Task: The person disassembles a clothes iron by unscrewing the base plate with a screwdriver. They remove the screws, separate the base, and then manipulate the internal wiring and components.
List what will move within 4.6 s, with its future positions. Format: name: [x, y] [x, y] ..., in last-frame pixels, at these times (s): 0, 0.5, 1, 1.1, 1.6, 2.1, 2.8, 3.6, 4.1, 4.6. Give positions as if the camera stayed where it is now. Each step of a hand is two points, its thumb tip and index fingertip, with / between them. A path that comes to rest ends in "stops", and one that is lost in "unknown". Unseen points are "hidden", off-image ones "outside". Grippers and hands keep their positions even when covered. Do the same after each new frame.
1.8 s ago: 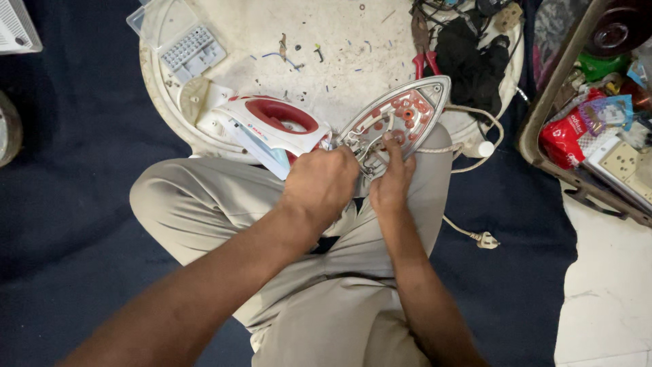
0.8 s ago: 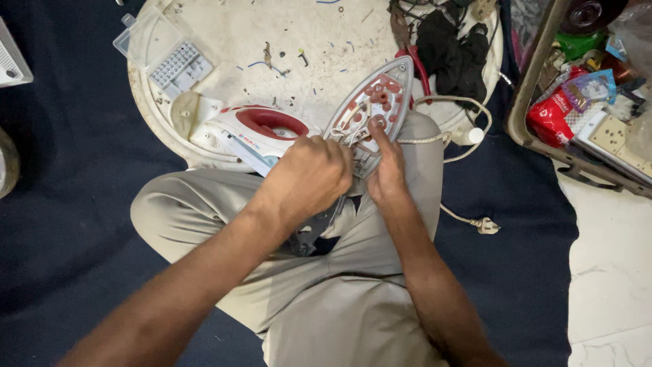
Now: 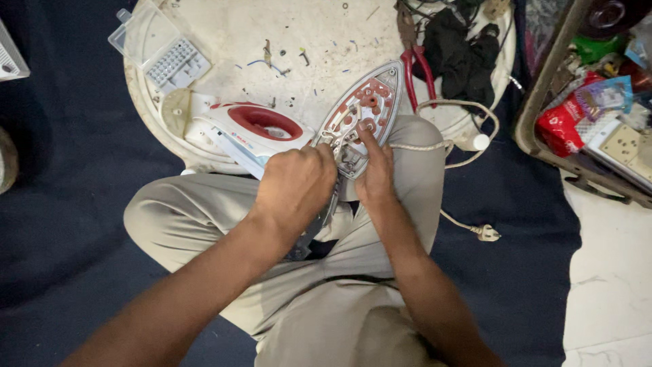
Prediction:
metal iron soleplate with red sealant: [363, 116] [359, 116] [358, 116] [358, 115] [362, 117] [361, 115] [369, 115] [357, 108] [346, 118] [352, 118]
green-handled screwdriver: hidden hidden hidden hidden hidden hidden hidden [339, 154] [354, 150] [334, 136]
left hand: [318, 167]/[314, 167] [321, 177]/[319, 161] [313, 170]/[307, 168] [314, 171]/[306, 168] [315, 166]/[308, 164] [312, 161]/[305, 159] [319, 158]/[317, 158] [358, 161]/[357, 143] [386, 149]/[377, 157] [346, 106]/[349, 124]
right hand: [362, 128]/[359, 122] [361, 128]/[354, 120] [358, 128]/[356, 122] [358, 128]/[354, 124] [361, 129]/[358, 121] [360, 128]/[362, 124] [365, 125]/[365, 118] [362, 126]/[348, 118] [365, 123]/[342, 124] [359, 120]/[345, 111]

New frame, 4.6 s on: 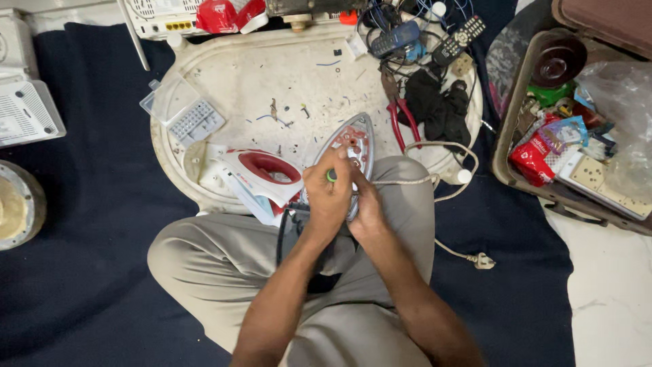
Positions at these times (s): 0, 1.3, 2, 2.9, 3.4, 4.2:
metal iron soleplate with red sealant: [347, 160] [353, 172] [336, 171] [345, 164] [346, 161] [345, 156]
green-handled screwdriver: [332, 176] hidden [312, 170] [293, 192] hidden hidden
left hand: [341, 150]/[345, 165] [334, 153]/[341, 163] [318, 141]/[317, 166] [302, 185]/[305, 183] [316, 204]/[318, 188] [310, 201]/[304, 187]
right hand: [354, 161]/[341, 155] [356, 169]/[344, 165] [341, 166]/[325, 166] [349, 164]/[337, 158] [352, 161]/[339, 153] [364, 151]/[341, 142]

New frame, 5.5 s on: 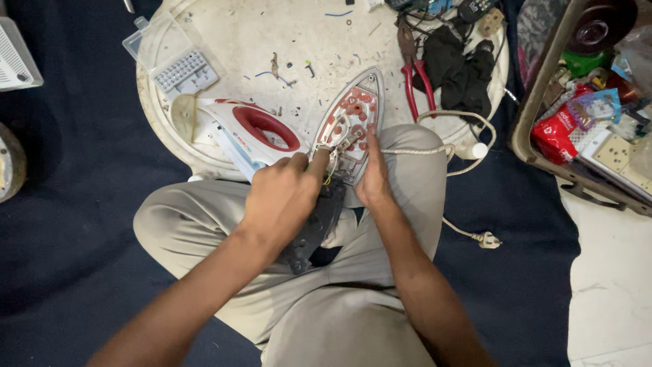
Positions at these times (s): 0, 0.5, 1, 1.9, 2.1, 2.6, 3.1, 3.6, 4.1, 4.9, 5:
black plastic iron base cover: [315, 226] [315, 226] [307, 199] [308, 195] [309, 194] [301, 185] [332, 205] [327, 207] stops
left hand: [307, 180]/[316, 158] [301, 189]/[308, 171] [332, 211]/[335, 183] [330, 212]/[329, 176] [327, 210]/[328, 178] [331, 193]/[328, 173] [324, 183]/[322, 178] [324, 191]/[324, 178] [325, 170]/[321, 183] [331, 177]/[328, 170] [335, 169]/[325, 170]
right hand: [373, 117]/[348, 107] [372, 122]/[349, 114] [373, 130]/[350, 116] [373, 135]/[353, 124] [374, 134]/[351, 124] [373, 135]/[355, 125] [370, 127]/[352, 123] [372, 131]/[356, 124] [375, 131]/[355, 125] [376, 129]/[356, 120] [380, 127]/[358, 118]

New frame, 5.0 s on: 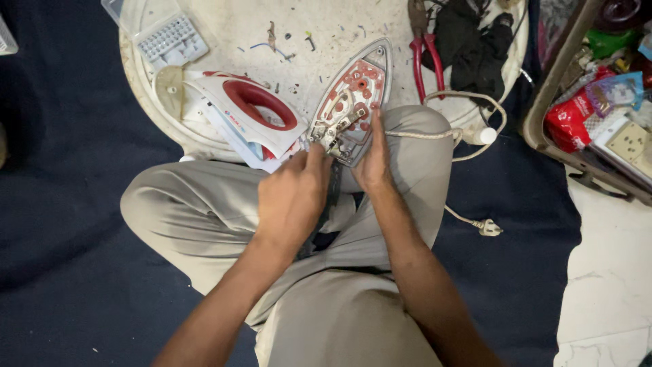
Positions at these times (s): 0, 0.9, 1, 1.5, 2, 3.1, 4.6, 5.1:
left hand: [331, 155]/[320, 156] [331, 145]/[333, 132] [331, 145]/[333, 132] [337, 145]/[339, 131] [339, 137]/[333, 132] [336, 138]/[329, 131] [338, 141]/[335, 138] [339, 132]/[337, 127]
right hand: [381, 109]/[358, 98] [381, 111]/[354, 98] [381, 111]/[352, 99] [374, 110]/[352, 104] [342, 125]/[340, 116] [333, 131]/[341, 111] [324, 128]/[328, 121] [329, 141]/[335, 129]

